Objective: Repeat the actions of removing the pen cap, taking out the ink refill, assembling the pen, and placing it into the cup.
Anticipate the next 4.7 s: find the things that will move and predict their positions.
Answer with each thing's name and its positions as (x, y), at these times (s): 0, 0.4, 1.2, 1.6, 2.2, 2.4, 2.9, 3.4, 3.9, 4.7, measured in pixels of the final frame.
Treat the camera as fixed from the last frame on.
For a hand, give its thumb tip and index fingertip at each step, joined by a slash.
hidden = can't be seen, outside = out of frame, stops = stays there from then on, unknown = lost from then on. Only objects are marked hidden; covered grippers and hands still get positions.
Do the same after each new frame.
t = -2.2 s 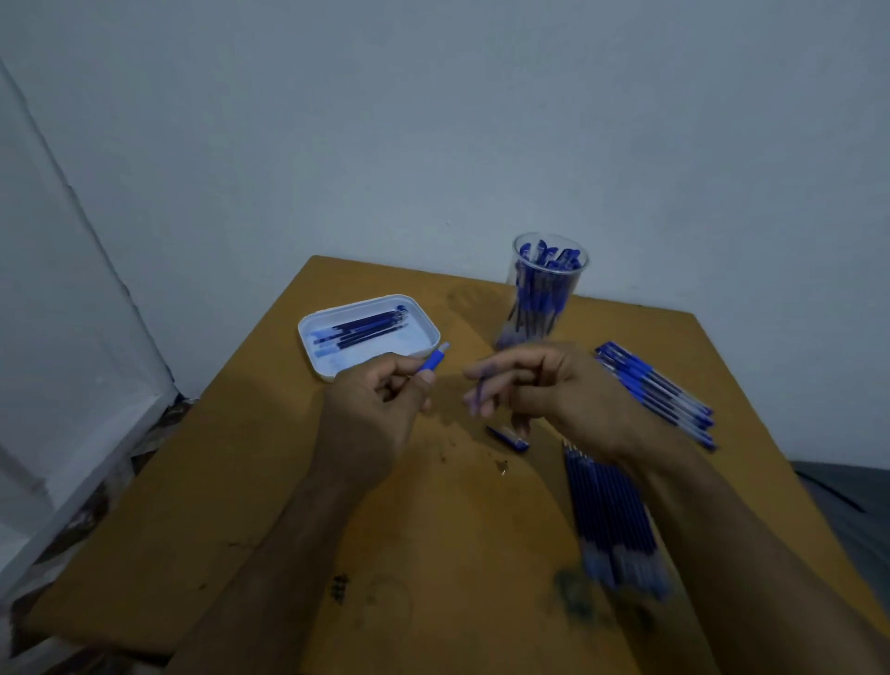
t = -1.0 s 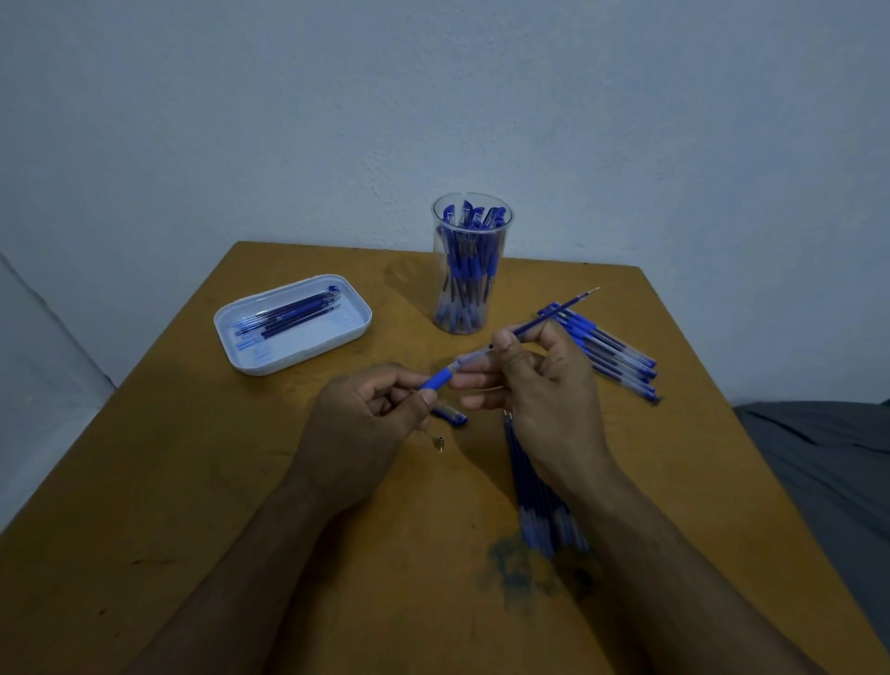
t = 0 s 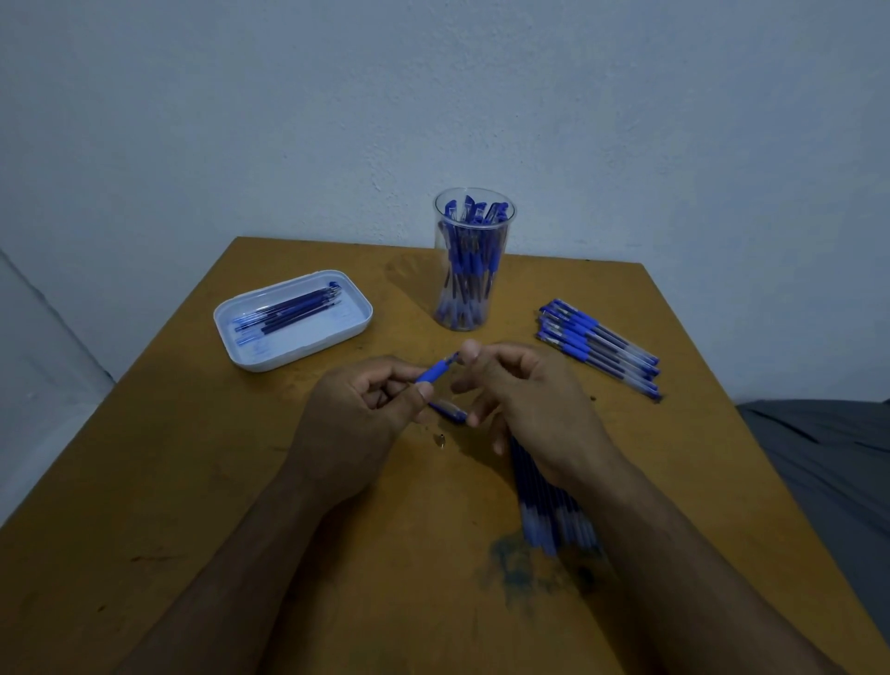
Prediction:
clear pen with blue grip: (434, 373) (424, 366) (437, 385) (440, 391) (443, 391) (439, 388) (441, 389) (420, 367) (416, 359) (446, 372)
metal pen tip: (439, 440) (449, 416) (470, 362) (469, 375) (463, 380) (459, 377) (467, 374) (444, 348) (438, 337) hidden
blue pen cap: (449, 411) (449, 411) (449, 411) (449, 411) (449, 411) (449, 411) (449, 411) (449, 411) (463, 384) (482, 350)
left hand: (427, 387)/(435, 377) (415, 380)/(419, 370) (428, 397)/(435, 387) (432, 403)/(441, 393) (434, 403)/(442, 390) (432, 402)/(439, 390) (434, 403)/(442, 386) (415, 380)/(417, 364) (404, 375)/(413, 356) (427, 392)/(438, 360)
right hand: (465, 349)/(454, 370) (437, 440)/(425, 435) (480, 359)/(471, 357) (475, 344)/(484, 403) (468, 357)/(475, 392) (468, 362)/(461, 367) (467, 376)/(464, 374) (457, 380)/(460, 357) (455, 384)/(455, 380) (480, 350)/(491, 334)

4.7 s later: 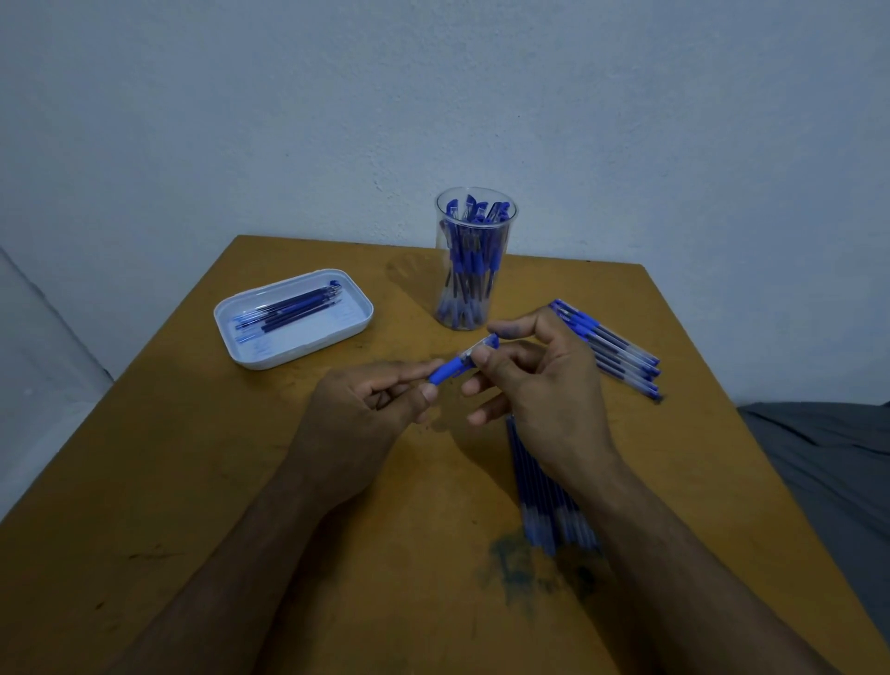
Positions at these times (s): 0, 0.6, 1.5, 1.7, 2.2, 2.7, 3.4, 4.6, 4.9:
clear pen with blue grip: (446, 370) (452, 373) (548, 97) (493, 152) hidden hidden hidden hidden hidden
blue pen cap: (483, 348) (484, 350) (609, 22) (520, 89) hidden hidden hidden hidden hidden
clear pen with blue grip: hidden hidden hidden hidden hidden hidden (544, 330) (446, 416) (427, 394)
blue pen cap: hidden hidden hidden hidden hidden hidden (522, 311) (469, 395) (485, 363)
left hand: (428, 390)/(439, 358) (433, 387)/(444, 362) (449, 375)/(443, 345) (447, 374)/(442, 343) (447, 373)/(442, 339) (449, 373)/(442, 341) (449, 374)/(441, 337) (440, 412)/(449, 431) (417, 392)/(426, 417)
right hand: (481, 348)/(492, 333) (474, 353)/(491, 333) (576, 74)/(607, 4) (515, 121)/(515, 84) (484, 213)/(474, 227) (567, 334)/(564, 336) (518, 321)/(535, 314) (460, 389)/(459, 397) (478, 355)/(476, 364)

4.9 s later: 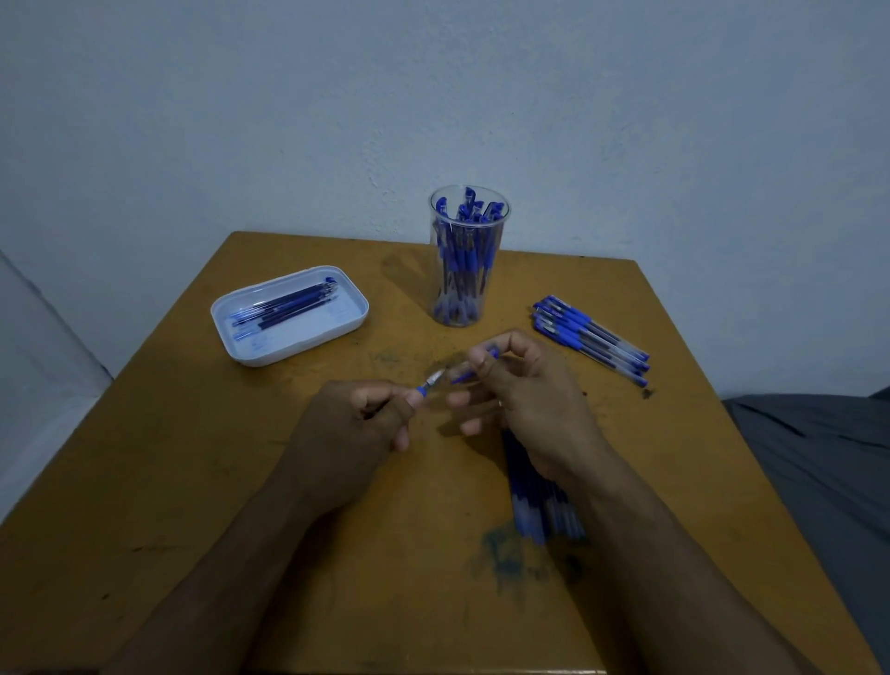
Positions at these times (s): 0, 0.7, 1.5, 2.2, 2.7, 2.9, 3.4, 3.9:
clear pen with blue grip: (421, 391) (414, 403) (428, 413) (429, 412) (428, 411) (426, 408) (408, 387) (412, 391)
blue pen cap: (477, 362) (444, 403) (436, 403) stops
metal pen tip: (435, 377) (436, 387) (449, 401) (452, 398) (449, 400) (464, 380) hidden hidden
used ink refill: hidden hidden hidden hidden hidden (452, 390) (429, 366) (435, 369)
left hand: (411, 389)/(421, 414) (408, 412)/(420, 399) (419, 422)/(430, 419) (420, 419)/(431, 417) (421, 417)/(429, 414) (416, 415)/(426, 411) (398, 396)/(403, 393) (403, 399)/(407, 398)
right hand: (471, 353)/(469, 362) (459, 382)/(449, 373) (446, 418)/(431, 391) (454, 407)/(444, 391) (451, 390)/(453, 397) (467, 370)/(465, 373) (419, 428)/(421, 416) (425, 424)/(430, 402)

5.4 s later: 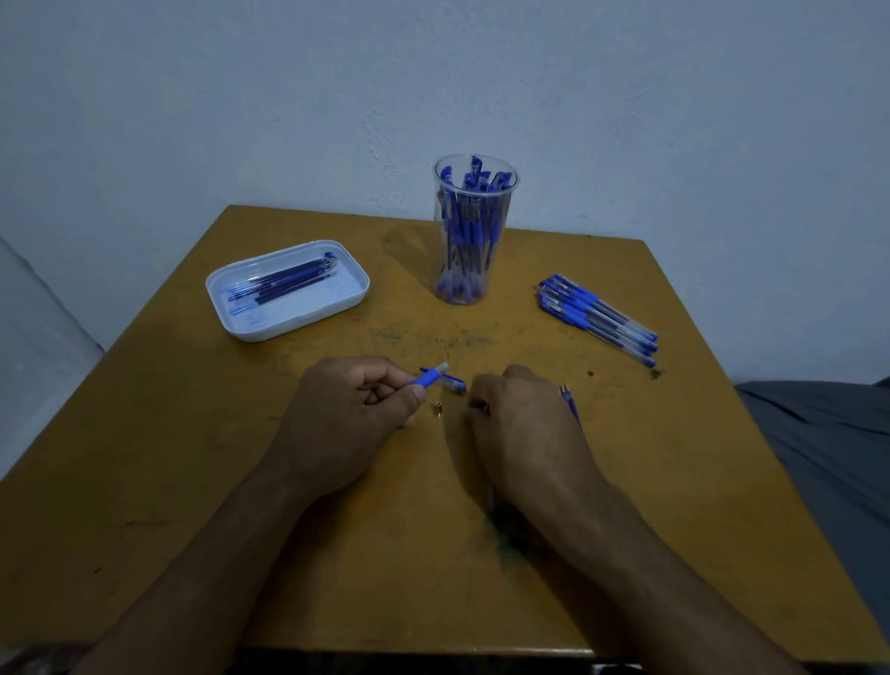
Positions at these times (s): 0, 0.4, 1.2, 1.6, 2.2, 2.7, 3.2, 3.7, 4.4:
clear pen with blue grip: (427, 379) (428, 380) (431, 379) (322, 303) (76, 270) (67, 261) (181, 265) (393, 328) (440, 358)
used ink refill: (477, 404) (498, 468) (506, 453) stops
blue ink refill: hidden hidden hidden hidden hidden (258, 297) (262, 292) (473, 287) (529, 300)
left hand: (417, 387)/(421, 389) (420, 387)/(424, 389) (421, 383)/(425, 387) (317, 310)/(326, 321) (73, 282)/(94, 288) (60, 272)/(80, 276) (172, 275)/(189, 282) (386, 338)/(391, 342) (427, 370)/(435, 370)
right hand: (473, 425)/(465, 391) (470, 430)/(475, 397) (479, 428)/(483, 398) (420, 378)/(429, 367) (285, 281)/(276, 279) (278, 293)/(279, 293) (295, 290)/(278, 293) (457, 300)/(444, 302) (516, 299)/(504, 312)

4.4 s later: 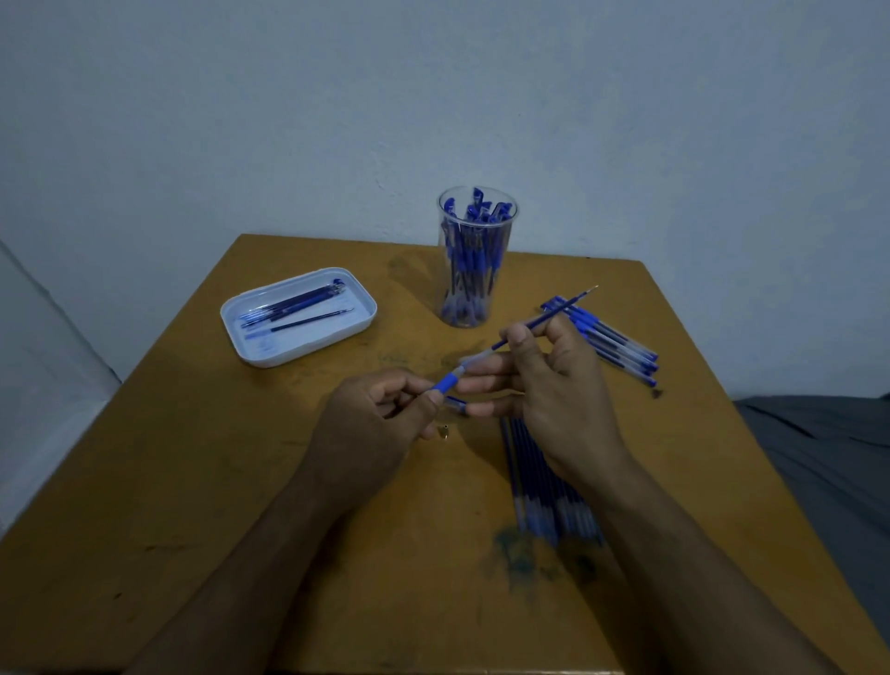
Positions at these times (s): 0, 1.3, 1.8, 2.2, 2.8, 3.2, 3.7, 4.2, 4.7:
clear pen with blue grip: (446, 383) (432, 374) (446, 387) (450, 391) (451, 394) (451, 394) (449, 393) (451, 391) (404, 357)
metal pen tip: (444, 431) hidden (491, 353) (476, 374) (470, 379) (471, 380) (468, 381) (471, 379) (420, 335)
blue ink refill: (531, 326) (452, 354) (473, 366) hidden hidden hidden hidden hidden hidden
left hand: (434, 394)/(442, 394) (420, 382)/(427, 387) (435, 396)/(441, 395) (437, 400)/(444, 398) (439, 404)/(446, 399) (441, 405)/(446, 399) (440, 406)/(445, 397) (444, 407)/(447, 389) (403, 366)/(401, 356)
right hand: (518, 325)/(507, 338) (441, 427)/(435, 421) (494, 358)/(488, 349) (485, 373)/(474, 370) (471, 355)/(482, 396) (469, 351)/(481, 396) (469, 369)/(466, 370) (472, 366)/(477, 385) (446, 407)/(459, 400)

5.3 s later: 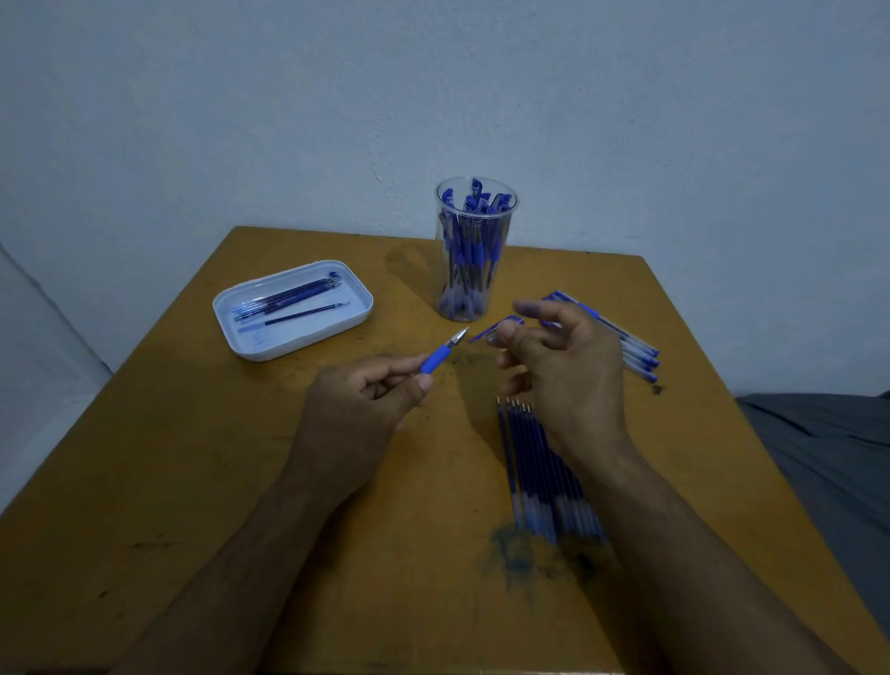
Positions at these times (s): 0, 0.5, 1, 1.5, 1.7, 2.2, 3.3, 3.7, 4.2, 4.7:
clear pen with blue grip: (435, 359) (449, 364) (448, 375) (495, 326) (532, 225) (487, 127) hidden hidden hidden hidden
blue pen cap: (498, 328) (481, 341) (479, 354) (541, 282) (615, 132) (515, 6) hidden hidden hidden hidden
clear pen with blue grip: hidden hidden hidden hidden hidden hidden hidden (575, 336) (463, 388) (439, 389)
blue pen cap: hidden hidden hidden hidden hidden hidden hidden (550, 330) (454, 345) (463, 369)
left hand: (422, 378)/(426, 353) (435, 385)/(436, 356) (433, 392)/(437, 367) (424, 397)/(425, 349) (440, 383)/(436, 342) (443, 371)/(439, 341) (444, 369)/(439, 340) (444, 369)/(439, 339) (433, 369)/(446, 356) (428, 391)/(439, 393)
right hand: (507, 324)/(513, 308) (488, 337)/(489, 326) (479, 349)/(485, 344) (513, 299)/(533, 278) (558, 192)/(582, 164) (509, 99)/(500, 68) (570, 334)/(569, 324) (565, 334)/(567, 321) (449, 346)/(450, 322) (454, 365)/(450, 363)

